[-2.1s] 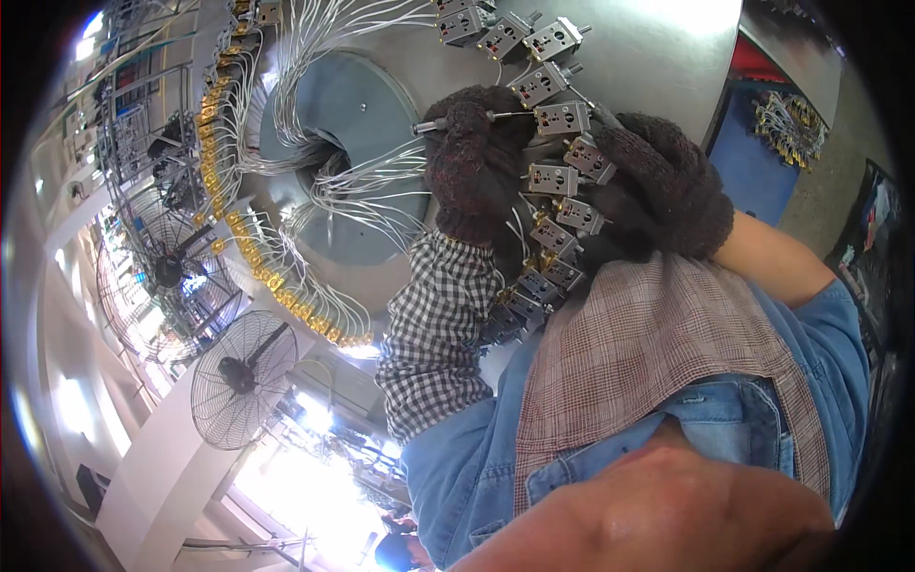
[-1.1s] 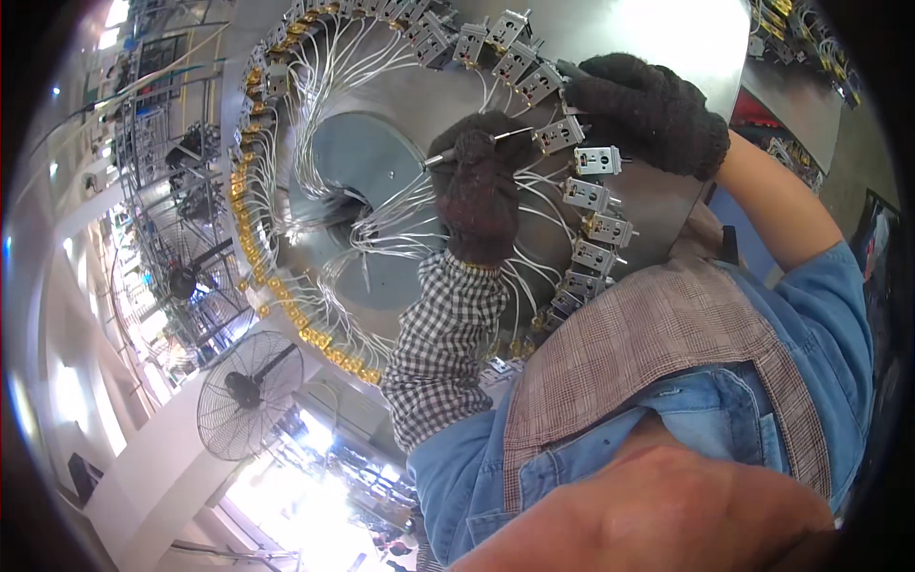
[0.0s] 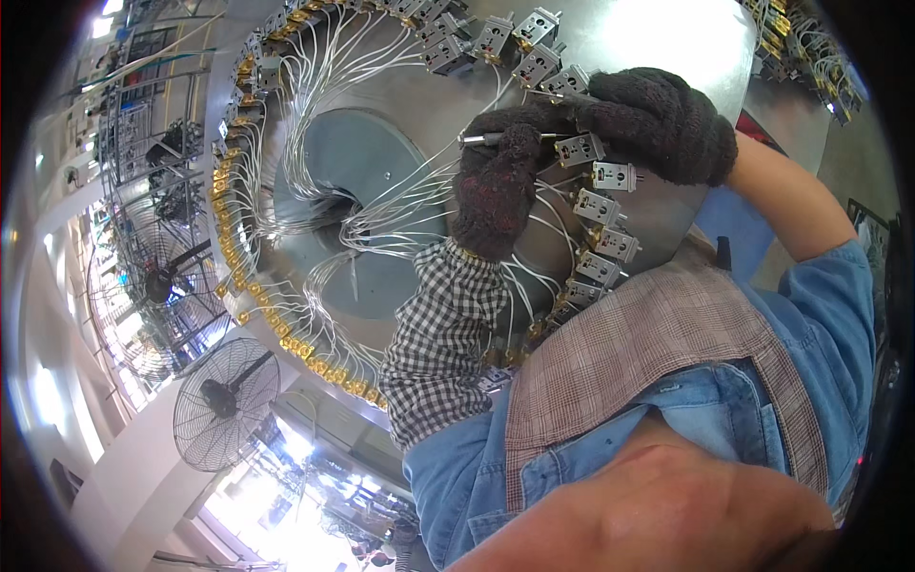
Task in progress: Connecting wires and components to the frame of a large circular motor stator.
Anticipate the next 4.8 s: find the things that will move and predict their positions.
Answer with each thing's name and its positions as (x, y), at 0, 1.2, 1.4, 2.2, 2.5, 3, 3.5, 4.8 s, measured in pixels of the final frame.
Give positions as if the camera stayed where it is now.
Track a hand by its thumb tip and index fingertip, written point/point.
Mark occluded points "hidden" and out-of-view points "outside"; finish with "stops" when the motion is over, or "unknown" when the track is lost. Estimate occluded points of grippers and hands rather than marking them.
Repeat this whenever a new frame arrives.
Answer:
thin silver screwdriver: (506, 137) (361, 304) (358, 310) (428, 261) (453, 213) (494, 119) (490, 130) (498, 120)
gray-handled adjusting tool: (583, 100) (652, 41) (644, 35) (635, 38) (635, 37) (646, 69) (585, 68) (634, 83)
metal thermostat with capillary tube: hidden (584, 95) (584, 95) (584, 95) (584, 95) (588, 79) (563, 93) (581, 83)
left hand: (518, 131)/(526, 111) (348, 302)/(376, 281) (347, 312)/(375, 284) (429, 251)/(428, 223) (471, 209)/(470, 185) (489, 106)/(513, 96) (483, 126)/(493, 104) (492, 126)/(503, 105)
right hand: (616, 141)/(584, 106) (656, 94)/(649, 55) (646, 102)/(640, 55) (639, 82)/(639, 44) (655, 75)/(645, 41) (679, 54)/(654, 52) (631, 57)/(596, 46) (669, 64)/(640, 48)

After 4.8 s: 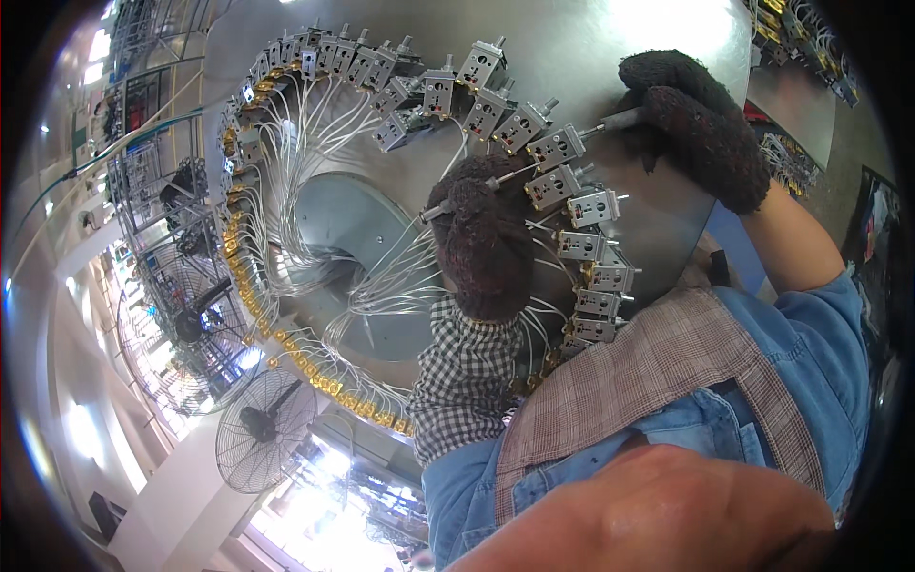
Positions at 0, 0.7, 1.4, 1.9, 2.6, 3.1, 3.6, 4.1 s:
left hand: (470, 201)/(481, 169) (461, 188)/(490, 156) (465, 197)/(466, 159) (473, 169)/(490, 153) (458, 183)/(486, 152) (472, 180)/(502, 151) (462, 181)/(482, 150) (496, 169)/(508, 149)
right hand: (658, 96)/(625, 73) (653, 100)/(621, 70) (640, 93)/(609, 59) (639, 81)/(607, 66) (642, 80)/(612, 58) (645, 88)/(611, 70) (638, 83)/(606, 61) (641, 90)/(604, 61)

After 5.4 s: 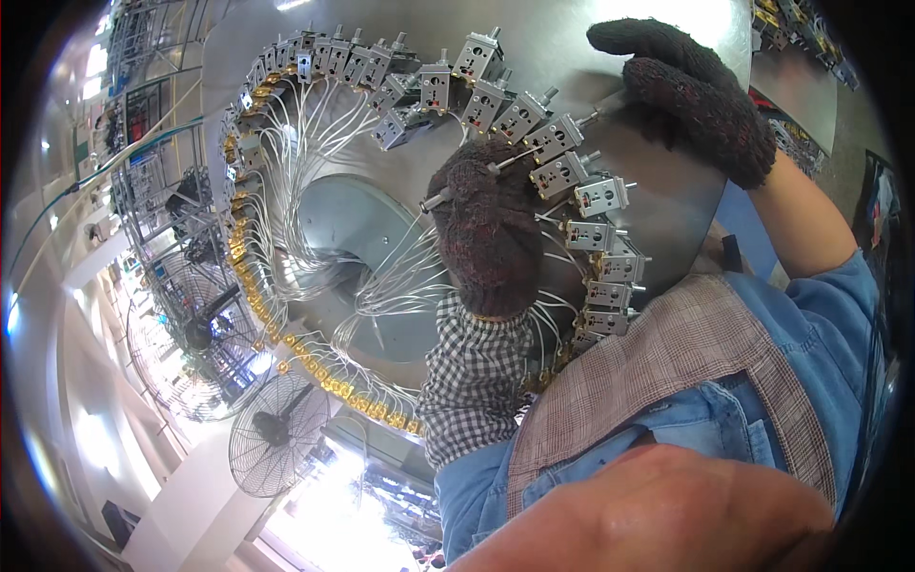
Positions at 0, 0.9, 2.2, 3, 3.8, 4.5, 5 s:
thin silver screwdriver: (478, 177) (483, 208) (487, 212) stops
gray-handled adjusting tool: (612, 102) (622, 140) (622, 138) (621, 140) stops
left hand: (480, 175)/(476, 156) (466, 207)/(490, 178) (486, 216)/(500, 187) (482, 209)/(501, 179) (466, 216)/(491, 188) (490, 212)/(488, 189) (472, 214)/(496, 190)
right hand: (632, 70)/(601, 49) (651, 112)/(619, 67) (639, 118)/(610, 83) (640, 96)/(608, 89) (640, 113)/(608, 78) (637, 95)/(604, 82) (636, 122)/(600, 77)

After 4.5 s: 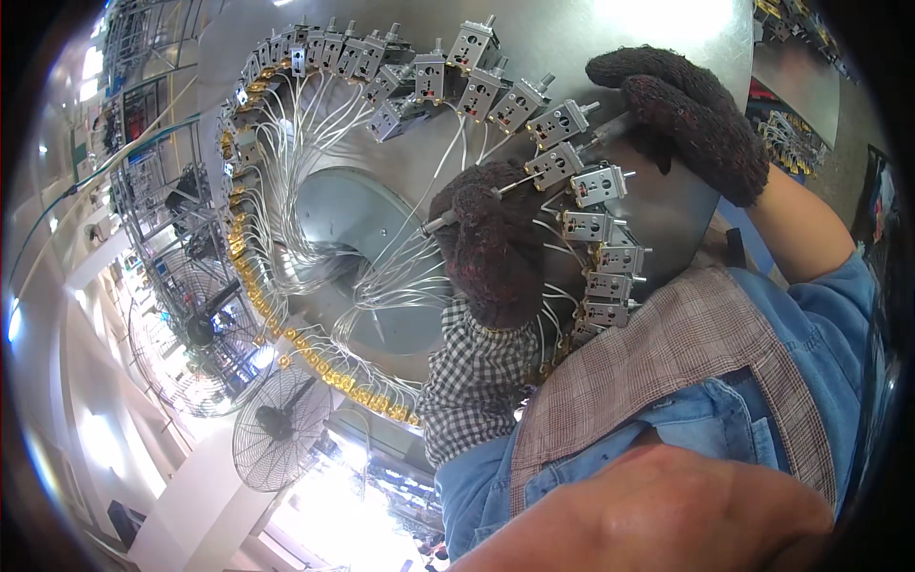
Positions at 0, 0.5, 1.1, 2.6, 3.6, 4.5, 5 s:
gray-handled adjusting tool: (613, 127) (611, 129) (613, 128) (610, 128) (614, 129) (614, 126) (648, 144)
left hand: (485, 201)/(483, 178) (466, 203)/(492, 179) (463, 209)/(491, 177) (466, 210)/(485, 178) (475, 211)/(493, 172) (466, 202)/(488, 170) (508, 193)/(501, 171)
right hand: (632, 83)/(599, 70) (632, 110)/(595, 65) (632, 93)/(600, 68) (632, 91)/(598, 64) (635, 89)/(600, 62) (636, 90)/(599, 60) (699, 118)/(664, 63)

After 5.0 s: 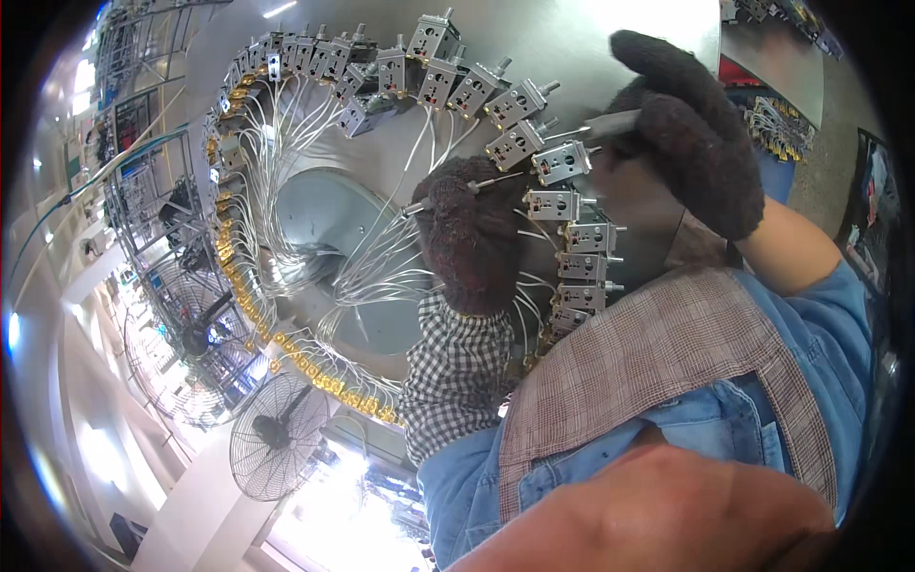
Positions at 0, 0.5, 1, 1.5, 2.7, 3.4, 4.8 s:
gray-handled adjusting tool: (612, 124) (552, 170) (591, 114) (634, 139) (616, 144) (615, 142) (601, 123)
metal thermostat with capillary tube: (562, 163) (534, 166) (554, 155) (553, 167) (549, 168) (546, 168) (540, 146)
left hand: (476, 182)/(469, 162) (498, 173)/(481, 163) (502, 175)/(491, 157) (453, 202)/(469, 179) (493, 193)/(482, 180) (493, 196)/(487, 182) (505, 165)/(498, 153)
right hand: (661, 92)/(624, 45) (592, 166)/(552, 95) (623, 101)/(590, 49) (673, 118)/(637, 79) (656, 122)/(624, 90) (648, 108)/(611, 94) (632, 105)/(602, 76)

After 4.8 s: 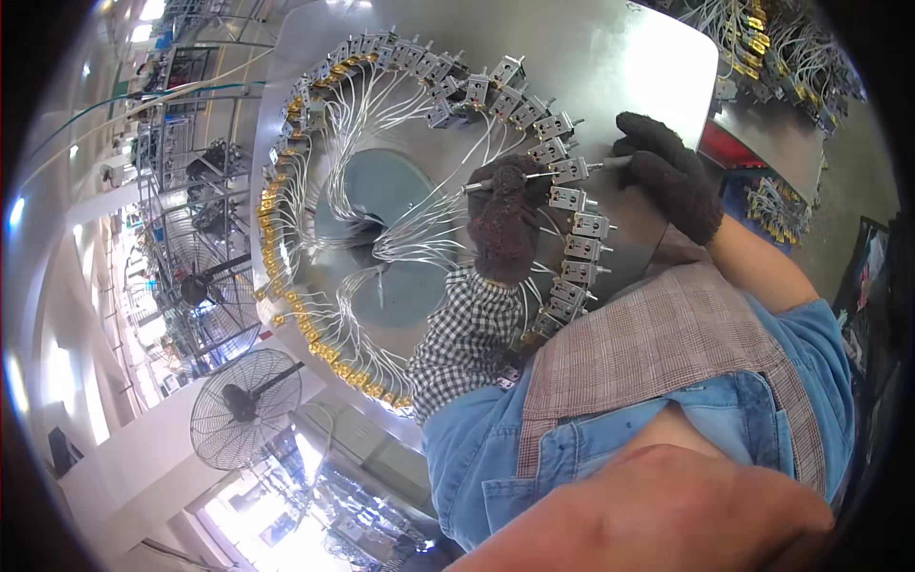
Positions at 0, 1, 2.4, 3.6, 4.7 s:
thin silver screwdriver: (508, 180) (506, 175) (500, 178) (498, 184) (513, 160)
gray-handled adjusting tool: (616, 162) (612, 152) (607, 162) (609, 195) hidden
left hand: (539, 178)/(534, 169) (515, 167)/(526, 164) (492, 171)/(501, 163) (501, 176)/(508, 166) (515, 153)/(532, 145)
right hand: (641, 149)/(623, 127) (634, 137)/(615, 120) (631, 143)/(613, 129) (629, 190)/(621, 162) unknown

